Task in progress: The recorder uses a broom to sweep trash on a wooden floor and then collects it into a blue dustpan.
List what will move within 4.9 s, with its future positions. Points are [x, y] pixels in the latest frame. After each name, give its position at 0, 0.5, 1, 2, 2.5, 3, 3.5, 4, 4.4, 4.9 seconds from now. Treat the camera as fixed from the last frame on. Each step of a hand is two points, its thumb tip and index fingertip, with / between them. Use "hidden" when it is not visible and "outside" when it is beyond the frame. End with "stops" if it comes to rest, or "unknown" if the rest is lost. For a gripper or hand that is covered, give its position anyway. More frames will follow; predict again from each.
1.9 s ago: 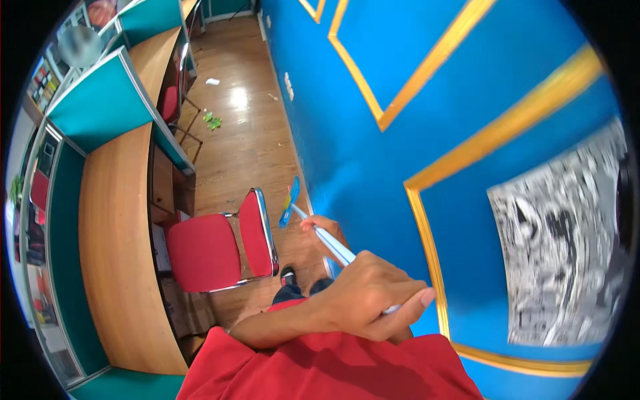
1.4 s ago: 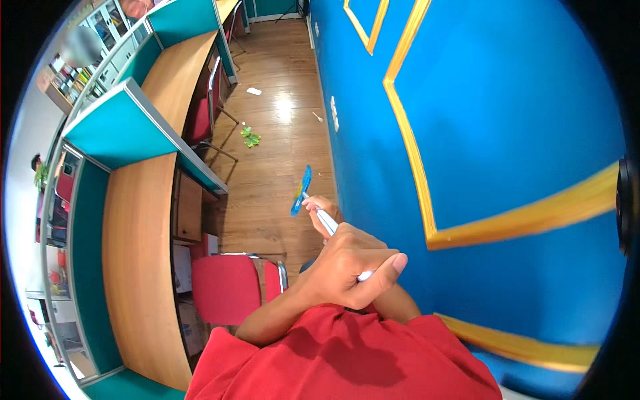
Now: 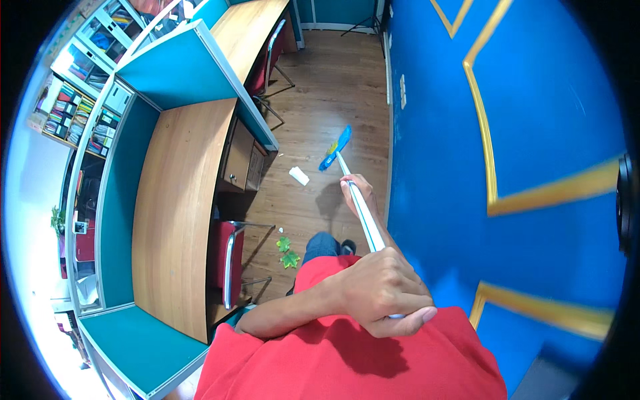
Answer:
broom with blue head and white handle: [355, 192] [346, 52] [335, 6] outside outside outside outside [357, 2] outside [350, 13]
left hand: [427, 308]/[398, 307] [396, 45]/[382, 51] outside outside outside outside outside outside outside outside
right hand: [345, 183]/[346, 180] [347, 75]/[347, 74] [336, 26]/[334, 25] outside [311, 4]/[309, 4] outside [346, 6]/[347, 5] [357, 23]/[358, 21] [350, 18]/[351, 16] [347, 39]/[349, 39]

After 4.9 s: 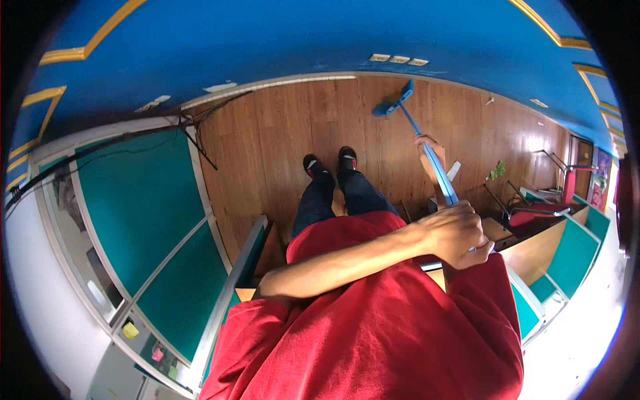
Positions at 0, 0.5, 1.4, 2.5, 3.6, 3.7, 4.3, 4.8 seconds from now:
broom with blue head and white handle: [428, 150] [365, 151] [540, 179] [524, 164] [487, 206] [479, 204] [527, 203] [561, 178]
white paper piece: [454, 171] [454, 171] [454, 171] [454, 171] [454, 171] [454, 171] [454, 171] [564, 185]
left hand: [487, 251]/[462, 250] [476, 212]/[460, 217] [566, 276]/[566, 258] [595, 184]/[586, 150] [557, 200]/[552, 187] [541, 206]/[536, 194] [581, 206]/[577, 191] [602, 189]/[598, 176]
right hand: [417, 147]/[414, 144] [361, 147]/[356, 143] [505, 164]/[502, 170] [486, 141]/[475, 142] [448, 186]/[438, 188] [445, 184]/[435, 186] [495, 183]/[487, 183] [536, 158]/[528, 158]

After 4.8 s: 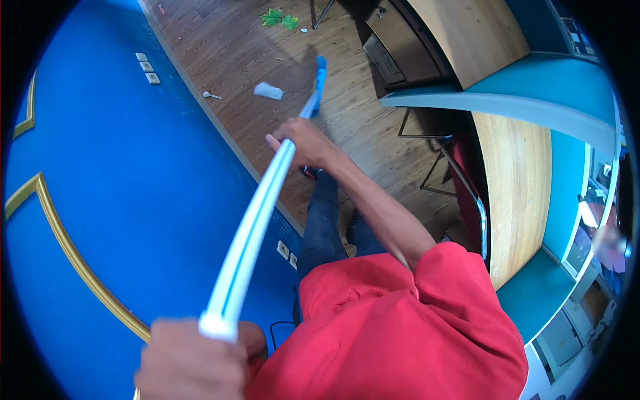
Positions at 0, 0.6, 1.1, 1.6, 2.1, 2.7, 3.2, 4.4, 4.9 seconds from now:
broom with blue head and white handle: [285, 153] [233, 84] [241, 6] outside [220, 106] [167, 23] [252, 134] [239, 67] [198, 19]
white paper piece: [268, 91] [225, 98] [225, 98] [225, 98] [225, 98] [174, 39] hidden hidden hidden
left hand: [230, 384]/[227, 360] [69, 313]/[104, 309] unknown
right hand: [275, 142]/[289, 147] [245, 99]/[261, 103] [247, 51]/[262, 56] [260, 32]/[272, 37] [252, 159]/[261, 158] [199, 31]/[196, 35] [287, 158]/[285, 161] [279, 100]/[273, 105] [246, 47]/[242, 52]

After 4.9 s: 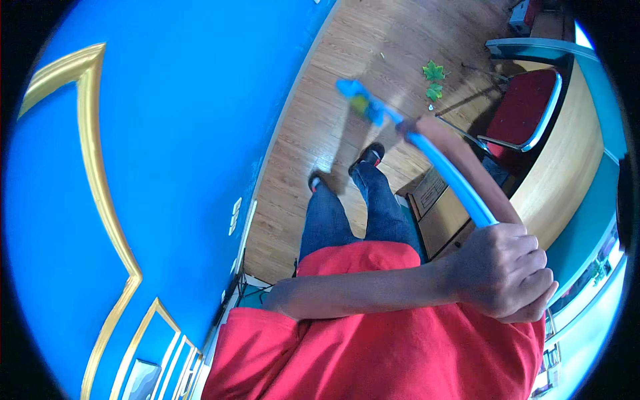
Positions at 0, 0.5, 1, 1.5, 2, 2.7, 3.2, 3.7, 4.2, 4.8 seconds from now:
broom with blue head and white handle: [415, 139] [384, 213] [352, 188] [371, 163] [430, 61] outside [504, 31] hidden hidden hidden
green leaf: [433, 71] [433, 71] [433, 71] [433, 71] [500, 71] hidden outside stops
green leaf: [434, 92] [434, 92] [434, 92] [434, 92] [457, 67] hidden outside stops
left hand: [541, 279]/[522, 278] outside [371, 201]/[335, 190] outside/[157, 386] outside unknown
right hand: [395, 140]/[388, 136] [378, 184]/[371, 187] [342, 170]/[341, 172] [348, 118]/[354, 128] [391, 59]/[397, 60] outside [477, 56]/[480, 58] outside outside unknown

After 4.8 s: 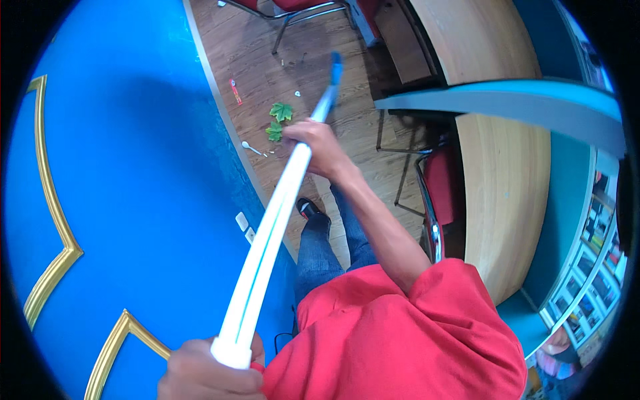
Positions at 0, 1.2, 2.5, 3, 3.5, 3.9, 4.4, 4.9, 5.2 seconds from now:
broom with blue head and white handle: [301, 155] [258, 229] [252, 206] [289, 244] [213, 159] [215, 157] [136, 115] [174, 76] [103, 104]
green leaf: [281, 112] [281, 112] [281, 112] [281, 112] [281, 112] [281, 112] [281, 112] [281, 112] [68, 63]
green leaf: [274, 132] [274, 132] [210, 203] [283, 96] [283, 96] [283, 96] [93, 73] [83, 62] [71, 70]
small white scrap: [297, 93] [297, 93] [297, 93] [297, 93] [297, 93] [297, 93] [258, 83] [246, 78] [246, 78]
left hand: outside [280, 284]/[287, 289] [367, 309]/[363, 294] [365, 229]/[355, 233] [374, 311]/[346, 269] unknown
right hand: [292, 151]/[297, 145] [287, 213]/[282, 211] [275, 178]/[273, 182] [316, 229]/[314, 231] [254, 140]/[250, 144] [286, 138]/[272, 144] [190, 122]/[192, 121] [226, 93]/[228, 88] [164, 117]/[163, 110]

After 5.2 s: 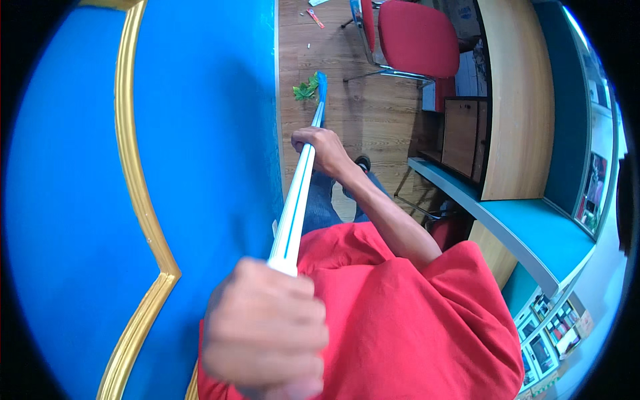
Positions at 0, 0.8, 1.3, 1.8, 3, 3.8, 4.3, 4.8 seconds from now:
broom with blue head and white handle: [307, 155] [328, 77] [332, 12] outside outside outside outside hidden
white paper piece: [318, 2] [318, 2] [318, 2] [318, 2] outside outside stops
green leaf: [312, 83] outside outside outside hidden outside stops
green leaf: [302, 92] outside outside outside hidden [341, 0] stops
left hand: [304, 358]/[276, 343] outside/[409, 3] outside unknown
right hand: [299, 153]/[302, 146] [337, 135]/[332, 130] [335, 43]/[329, 44] [356, 9]/[348, 12] outside outside outside outside

